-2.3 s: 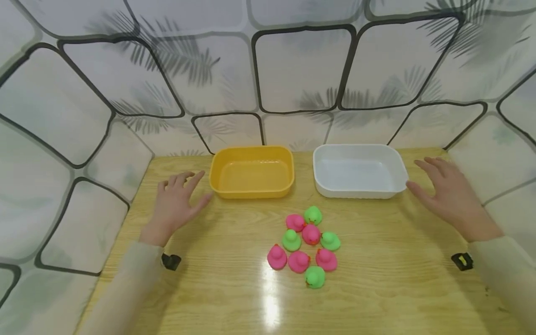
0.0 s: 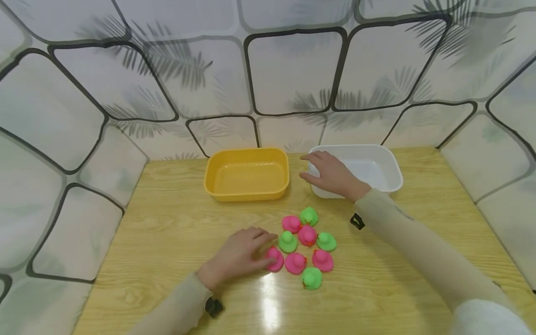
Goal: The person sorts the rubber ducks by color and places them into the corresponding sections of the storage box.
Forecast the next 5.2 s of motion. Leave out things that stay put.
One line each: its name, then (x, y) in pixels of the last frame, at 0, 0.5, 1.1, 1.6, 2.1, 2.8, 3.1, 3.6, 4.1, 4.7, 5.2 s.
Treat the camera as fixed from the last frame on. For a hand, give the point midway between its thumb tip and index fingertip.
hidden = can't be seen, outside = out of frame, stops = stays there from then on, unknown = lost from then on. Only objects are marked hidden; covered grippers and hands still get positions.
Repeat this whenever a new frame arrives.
pink rubber duck: (275, 260) (274, 259) (269, 252) (261, 232) (249, 202) (231, 171) (229, 170) (249, 176) stops
left hand: (276, 249) (278, 254) (272, 249) (262, 228) (250, 200) (231, 168) (229, 166) (228, 166) (237, 183) (262, 214) (289, 245)
right hand: (301, 168) (289, 167) (284, 169) (285, 169) unknown

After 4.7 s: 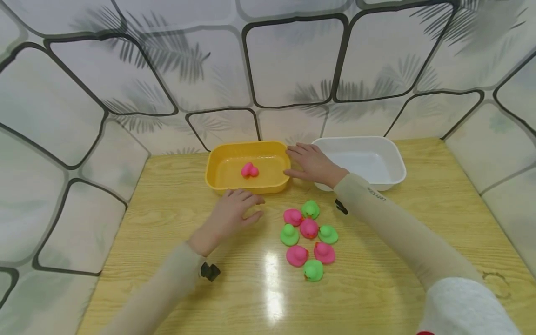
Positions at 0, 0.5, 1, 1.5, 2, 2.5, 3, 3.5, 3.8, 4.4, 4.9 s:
pink rubber duck: (297, 256) (297, 256) (297, 256) (297, 256) (290, 256) (271, 239) (248, 202) (236, 177) (230, 167) (225, 164) (232, 168)
left hand: (263, 209) (290, 239) (299, 252) (302, 256) (294, 255) (274, 237) (251, 202) (237, 176) (232, 165) (227, 161) (227, 164)

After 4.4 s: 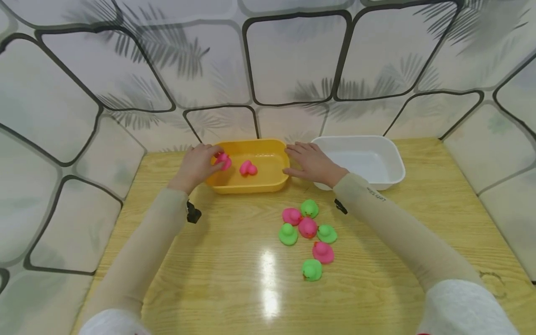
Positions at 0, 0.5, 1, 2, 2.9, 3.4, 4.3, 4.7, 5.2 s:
pink rubber duck: (291, 216) (291, 216) (291, 216) (291, 216) (292, 216) (290, 214) (275, 207) (262, 196) (245, 178)
left hand: (225, 160) (225, 162) (240, 178) (281, 211) (295, 215) (293, 214) (276, 205) (264, 195) (246, 176)

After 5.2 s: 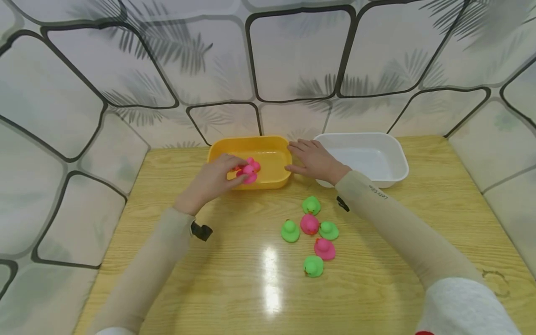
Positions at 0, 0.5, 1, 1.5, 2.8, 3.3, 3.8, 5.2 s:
pink rubber duck: (247, 175) (238, 165) (233, 175) stops
pink rubber duck: (325, 248) (325, 248) (325, 248) (325, 248) (325, 248) (325, 248) (327, 250) (304, 235)
left hand: (249, 173) (238, 165) (234, 167) (240, 176) (309, 235) (330, 245) (331, 250) (302, 232)

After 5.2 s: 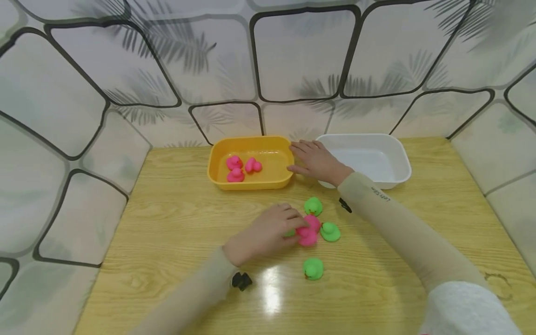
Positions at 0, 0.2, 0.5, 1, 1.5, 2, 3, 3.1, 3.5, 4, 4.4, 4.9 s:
pink rubber duck: (307, 235) (297, 225) (281, 207) (261, 176) (257, 171) (244, 177) stops
left hand: (304, 233) (296, 224) (278, 203) (260, 175) (256, 167) (261, 172) (306, 220) (309, 223) (315, 228) stops

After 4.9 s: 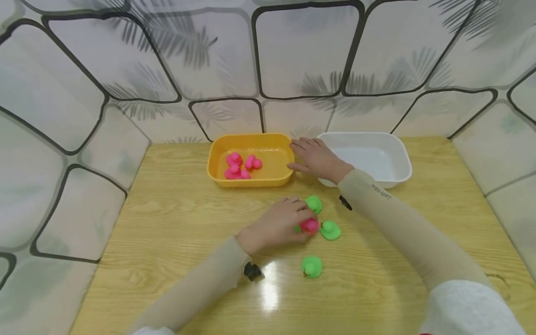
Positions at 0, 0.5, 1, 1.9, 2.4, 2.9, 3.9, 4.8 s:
pink rubber duck: (309, 224) (288, 196) (266, 164) (267, 159) stops
green rubber duck: (291, 230) (291, 230) (291, 230) (291, 230) (291, 230) (291, 230) (294, 237) (311, 225)
left hand: (312, 227) (291, 198) (269, 166) (267, 150) (269, 156) (275, 152) (310, 155) (320, 159)

